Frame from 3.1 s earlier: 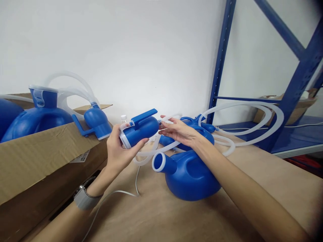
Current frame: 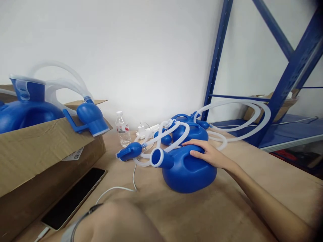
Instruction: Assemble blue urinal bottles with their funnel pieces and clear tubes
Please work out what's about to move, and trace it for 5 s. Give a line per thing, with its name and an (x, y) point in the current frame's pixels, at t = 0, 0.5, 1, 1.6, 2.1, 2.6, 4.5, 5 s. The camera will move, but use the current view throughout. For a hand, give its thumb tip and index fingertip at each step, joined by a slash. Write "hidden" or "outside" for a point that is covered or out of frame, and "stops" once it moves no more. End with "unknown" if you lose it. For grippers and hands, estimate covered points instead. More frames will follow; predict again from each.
blue urinal bottle: (188, 169) (190, 169) (192, 169) (192, 169) (196, 169) stops
clear corrugated tube with cap: (181, 139) (181, 139) (182, 137) (189, 137) (189, 100) (216, 105) hidden (182, 155)

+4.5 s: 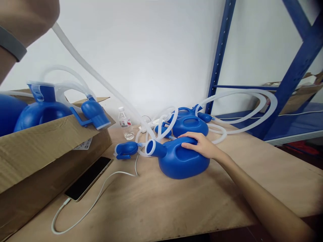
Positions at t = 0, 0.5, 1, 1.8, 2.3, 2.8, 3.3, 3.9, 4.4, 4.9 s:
clear corrugated tube with cap: hidden (144, 140) (177, 135) (167, 135) (164, 134) (164, 134) (166, 132) stops

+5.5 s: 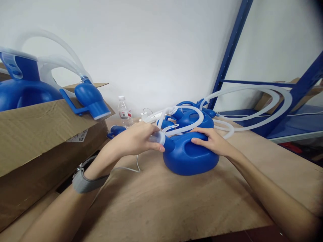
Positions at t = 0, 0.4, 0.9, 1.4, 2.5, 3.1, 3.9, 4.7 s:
blue urinal bottle: (190, 154) (190, 153) (191, 159) (193, 162) stops
left hand: (167, 149)/(157, 141) (167, 151)/(164, 138) (172, 137)/(170, 143) (170, 134)/(168, 144) (176, 139)/(165, 144) (169, 139)/(162, 143) stops
right hand: (189, 138)/(188, 137) (189, 138)/(188, 136) (176, 129)/(185, 146) (172, 143)/(184, 149) (171, 143)/(175, 146) (171, 144)/(175, 147) (170, 143)/(189, 146) (169, 145)/(188, 147)

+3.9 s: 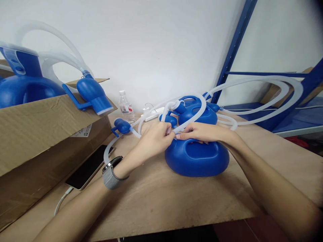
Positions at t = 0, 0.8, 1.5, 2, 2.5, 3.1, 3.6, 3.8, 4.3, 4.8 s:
left hand: (171, 133)/(165, 137) (172, 133)/(166, 137) (171, 132)/(168, 138) (172, 131)/(168, 139) (171, 131)/(168, 138) (171, 132)/(167, 139) (170, 131)/(166, 138) (170, 131)/(166, 138) (171, 132)/(165, 136) (171, 132)/(172, 137)

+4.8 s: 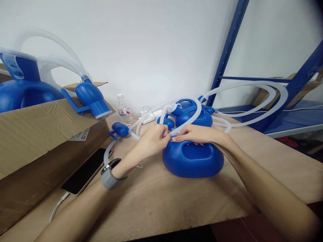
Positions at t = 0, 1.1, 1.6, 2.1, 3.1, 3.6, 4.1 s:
blue urinal bottle: (193, 158) (192, 155) (197, 156) (186, 155) (200, 165) (220, 163) (222, 162)
blue funnel piece with handle: (120, 130) (120, 130) (120, 130) (120, 130) (124, 140) (124, 145) (130, 156)
clear corrugated tube with cap: (189, 122) (192, 127) (193, 127) (189, 127) (153, 160) (170, 136) (171, 143)
left hand: (168, 134)/(170, 139) (168, 137)/(169, 140) (168, 137)/(162, 137) (174, 133)/(169, 133) (133, 139)/(137, 135) (141, 139)/(144, 134) (148, 156)/(155, 148)

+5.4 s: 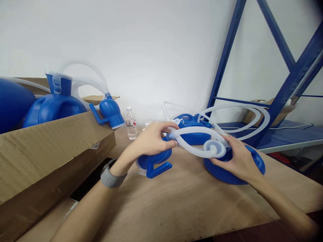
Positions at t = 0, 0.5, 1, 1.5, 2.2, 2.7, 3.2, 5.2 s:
blue urinal bottle: (235, 164) (257, 163) (268, 149) (267, 149) (265, 147) stops
blue funnel piece with handle: (155, 159) (185, 158) (226, 156) (213, 149) (209, 163) (227, 158) (229, 158) (224, 138)
clear corrugated tube with cap: (199, 136) (227, 139) (234, 126) (233, 119) (261, 116) (265, 112) (260, 112) (273, 112)
blue urinal bottle: (195, 134) (195, 134) (195, 134) (195, 134) (195, 134) (195, 134) (195, 134) (185, 152)
blue funnel piece with handle: (170, 135) (170, 135) (170, 135) (170, 135) (169, 137) (157, 140) (147, 150) (174, 159)
clear corrugated tube with cap: (167, 134) (167, 134) (167, 134) (167, 134) (159, 144) (173, 158) (168, 170) (202, 199)
left hand: (176, 142)/(180, 129) (201, 149)/(203, 136) (225, 137)/(223, 131) (203, 133)/(201, 127) (185, 152)/(181, 148) (167, 158)/(166, 159) (155, 169)/(154, 172) (176, 156)/(186, 142)
right hand: (210, 152)/(216, 133) (238, 150)/(242, 133) (235, 135)/(240, 121) (226, 128)/(243, 117) (209, 165)/(199, 155) (236, 158)/(222, 153) (240, 160)/(227, 154) (170, 130)/(164, 126)

